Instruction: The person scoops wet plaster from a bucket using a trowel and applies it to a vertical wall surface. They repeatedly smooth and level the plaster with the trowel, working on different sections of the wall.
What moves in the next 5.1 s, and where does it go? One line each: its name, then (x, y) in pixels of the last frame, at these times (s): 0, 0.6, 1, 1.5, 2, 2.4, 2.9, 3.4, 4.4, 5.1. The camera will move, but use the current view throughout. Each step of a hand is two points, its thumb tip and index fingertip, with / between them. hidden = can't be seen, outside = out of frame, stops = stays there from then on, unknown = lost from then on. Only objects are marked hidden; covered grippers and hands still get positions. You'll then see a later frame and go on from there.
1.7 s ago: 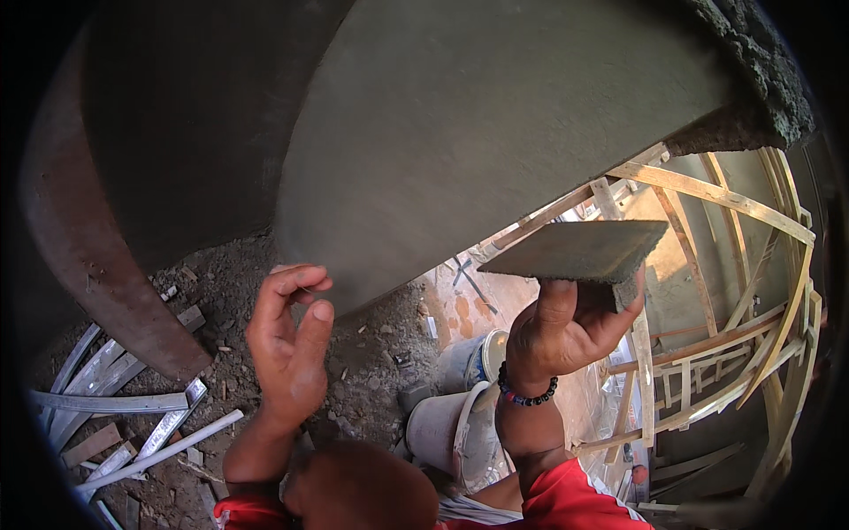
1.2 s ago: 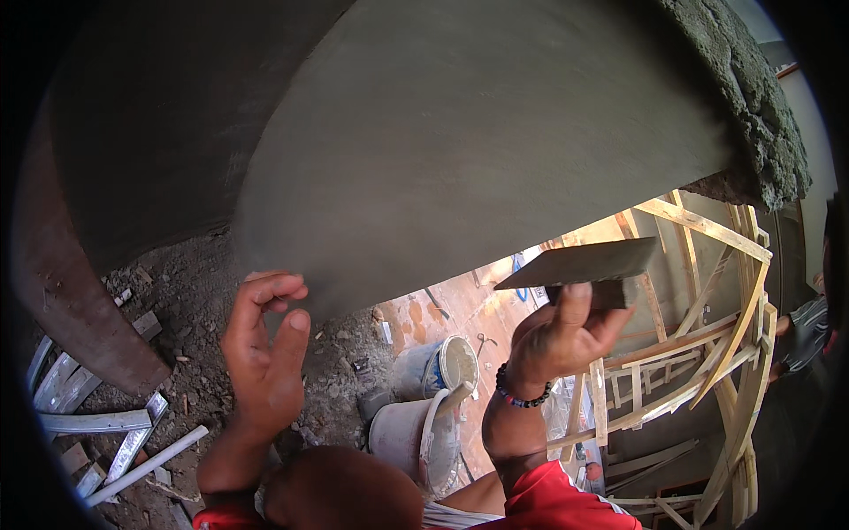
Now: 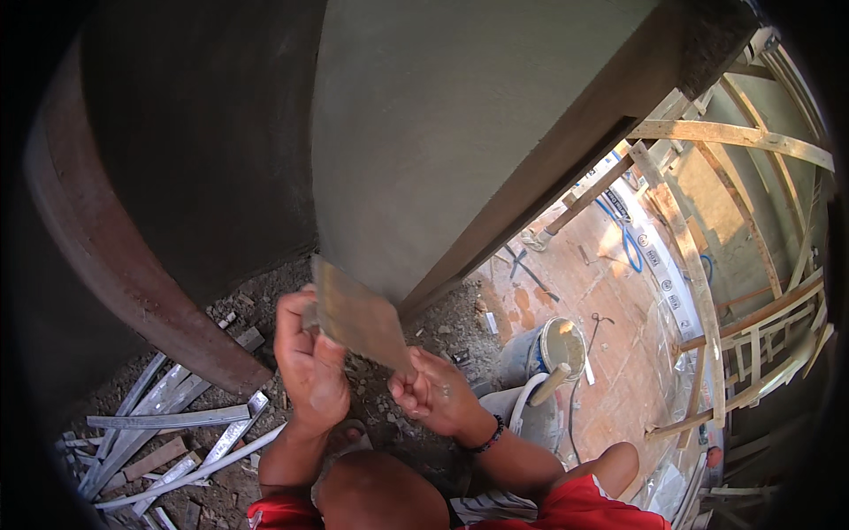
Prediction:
small wooden plastering float: (356, 318) (360, 179) (388, 99) (400, 81) (436, 385) (635, 265) (473, 274) (436, 297) (590, 266) (599, 367)
left hand: (339, 337)/(333, 292) (354, 136)/(342, 137) (412, 72)/(379, 67) (414, 58)/(387, 52) (416, 396)/(423, 352) (387, 269)/(343, 176) (444, 198)/(407, 111) (425, 200)/(395, 112) (424, 285)/(351, 219) (405, 249)/(345, 199)
right hand: (419, 360)/(399, 361) (413, 386)/(401, 387) (416, 391)/(406, 390) (412, 391)/(404, 388) (449, 360)/(408, 366) (622, 288)/(672, 230) (462, 276)/(510, 247) (428, 295)/(455, 267) (590, 269)/(603, 241) (602, 357)/(597, 352)

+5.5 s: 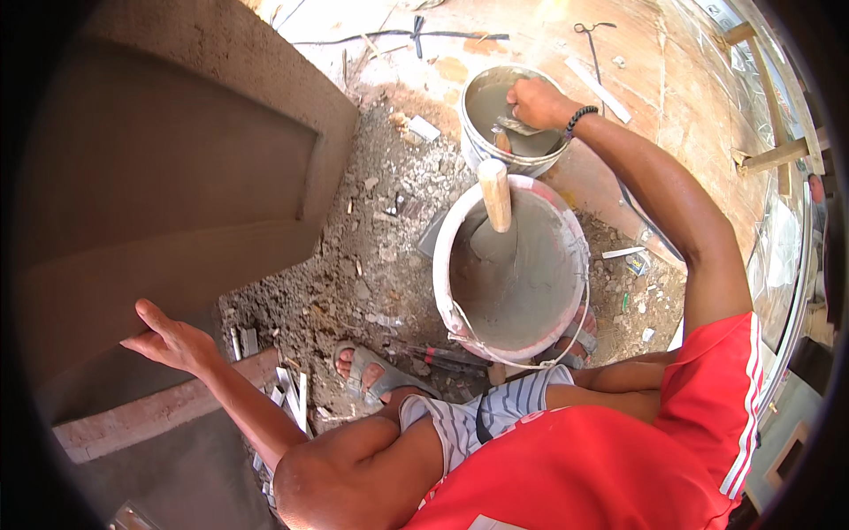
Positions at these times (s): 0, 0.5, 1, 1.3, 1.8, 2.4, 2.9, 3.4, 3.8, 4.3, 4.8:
small wooden plastering float: (519, 125) (600, 227) (521, 302) (524, 312) (549, 296) (203, 306) (155, 264) (144, 259) (138, 345) (236, 408) (119, 345)
left hand: (139, 301)/(118, 302) (137, 295)/(113, 300) (136, 296)/(112, 301) (132, 296)/(116, 306) (154, 285)/(129, 304) (184, 281)/(125, 303) (192, 300)/(139, 295) (184, 309)/(140, 294) (183, 306)/(143, 292) (210, 433)/(183, 389) (120, 354)/(116, 344)
right hand: (518, 104)/(517, 102) (589, 208)/(577, 206) (517, 284)/(513, 290) (518, 297)/(510, 297) (543, 284)/(519, 274) (231, 297)/(176, 317) (181, 252)/(134, 278) (177, 266)/(131, 262) (182, 334)/(111, 357) (216, 412)/(221, 367) (299, 345)/(297, 349)

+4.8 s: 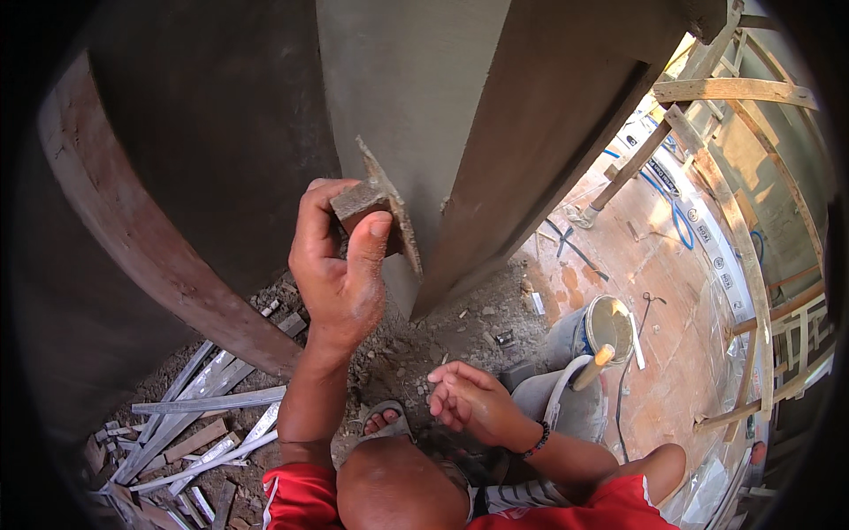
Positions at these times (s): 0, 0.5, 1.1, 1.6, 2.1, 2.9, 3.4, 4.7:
small wooden plastering float: (382, 208) (394, 202) (432, 205) (378, 216) (472, 364) (483, 253) (454, 279) (523, 218)
left hand: (380, 216)/(360, 198) (388, 192)/(373, 183) (415, 213)/(394, 199) (385, 205)/(371, 197) (447, 370)/(463, 331) (348, 293)/(340, 268) unknown
right hand: (446, 377)/(430, 379) (449, 381)/(435, 380) (447, 383)/(436, 381) (445, 388)/(433, 384) (482, 351)/(453, 334) (486, 245)/(509, 230) (454, 272)/(475, 253) (495, 241)/(521, 216)

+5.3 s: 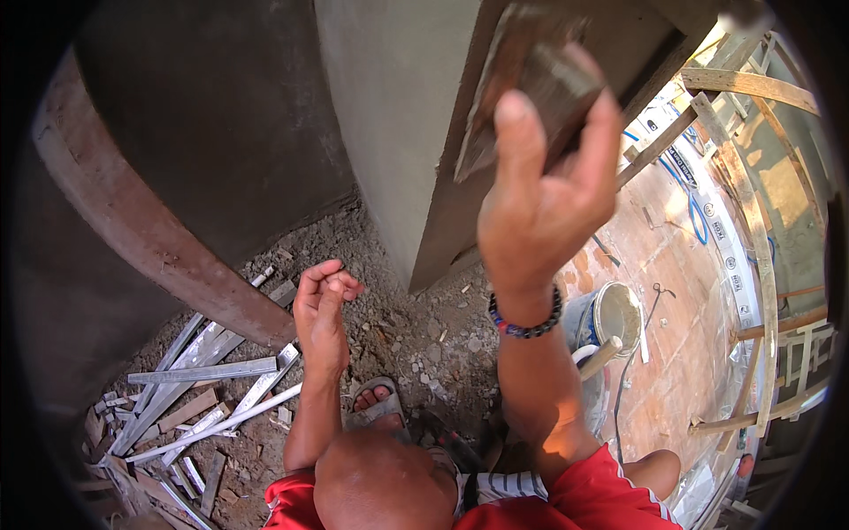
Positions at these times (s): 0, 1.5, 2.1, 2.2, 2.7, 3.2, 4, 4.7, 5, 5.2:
small wooden plastering float: (524, 93) (453, 350) (442, 147) (398, 140) (382, 121) (408, 141) (425, 199) (371, 223) (441, 338) (450, 360)
left hand: (336, 279)/(337, 264) (422, 341)/(434, 300) (423, 152)/(390, 124) (400, 123)/(372, 108) (399, 102)/(375, 92) (397, 133)/(374, 118) (412, 192)/(392, 180) (371, 215)/(361, 207) (421, 334)/(429, 306) (425, 344)/(437, 302)
right hand: (502, 124)/(548, 86) (431, 357)/(429, 328) (416, 343)/(395, 343) (424, 339)/(405, 338) (438, 333)/(422, 332) (439, 335)/(425, 333) (437, 337)/(424, 338) (443, 337)/(429, 334) (421, 347)/(418, 324) (417, 355)/(422, 315)

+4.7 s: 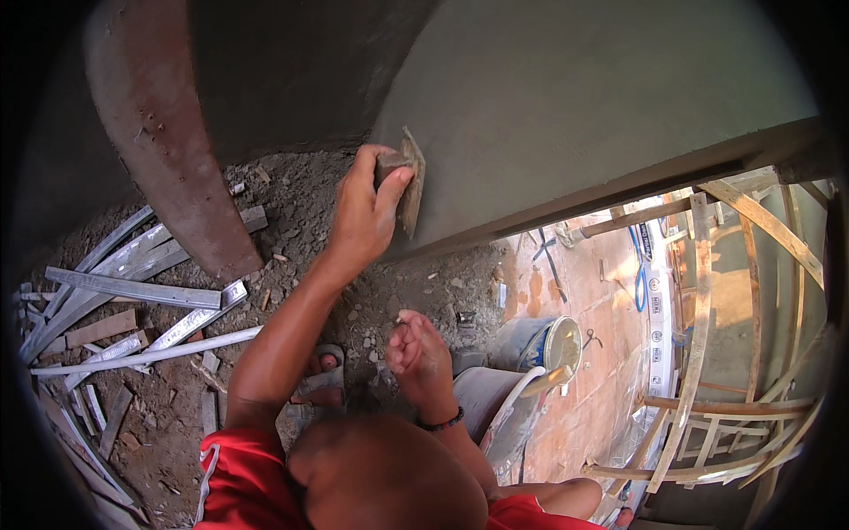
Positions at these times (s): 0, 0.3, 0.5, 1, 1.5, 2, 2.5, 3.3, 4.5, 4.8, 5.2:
small wooden plastering float: (405, 179) (456, 328) (460, 353) (632, 202) (623, 207) (641, 219) (462, 299) (515, 147) (601, 154) (509, 88) (560, 58)
left hand: (411, 171)/(399, 157) (434, 318)/(453, 291) (450, 332)/(473, 291) (383, 230)/(381, 195) (378, 223)/(377, 198) (370, 230)/(371, 209) (383, 267)/(386, 243) (507, 154)/(473, 106) (579, 142)/(556, 97) (534, 85)/(501, 59) (587, 62)/(553, 31)
right hand: (420, 321)/(405, 314) (402, 326)/(399, 300) (413, 338)/(427, 296) (611, 207)/(662, 216) (585, 210)/(622, 211) (600, 231)/(629, 221) (474, 306)/(481, 276) (404, 313)/(386, 302) (423, 315)/(410, 305) (418, 319)/(405, 309) (411, 320)/(398, 312)

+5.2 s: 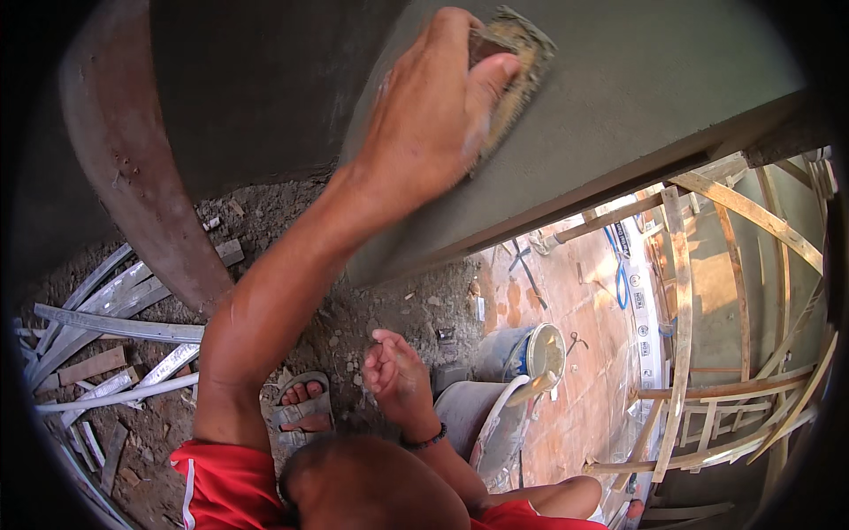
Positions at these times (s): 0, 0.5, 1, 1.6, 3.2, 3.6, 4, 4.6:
small wooden plastering float: (507, 77) (648, 61) (435, 229) (627, 31) (451, 63) (556, 82) (599, 71) outside
left hand: (534, 78)/(499, 51) (622, 40)/(570, 33) (437, 243)/(419, 216) (620, 42)/(582, 14) (485, 65)/(458, 48) (575, 68)/(532, 31) (595, 62)/(558, 24) outside
right hand: (389, 342)/(376, 335) (387, 345)/(376, 336) (370, 345)/(360, 336) (368, 355)/(359, 347) (376, 348)/(367, 340) stops

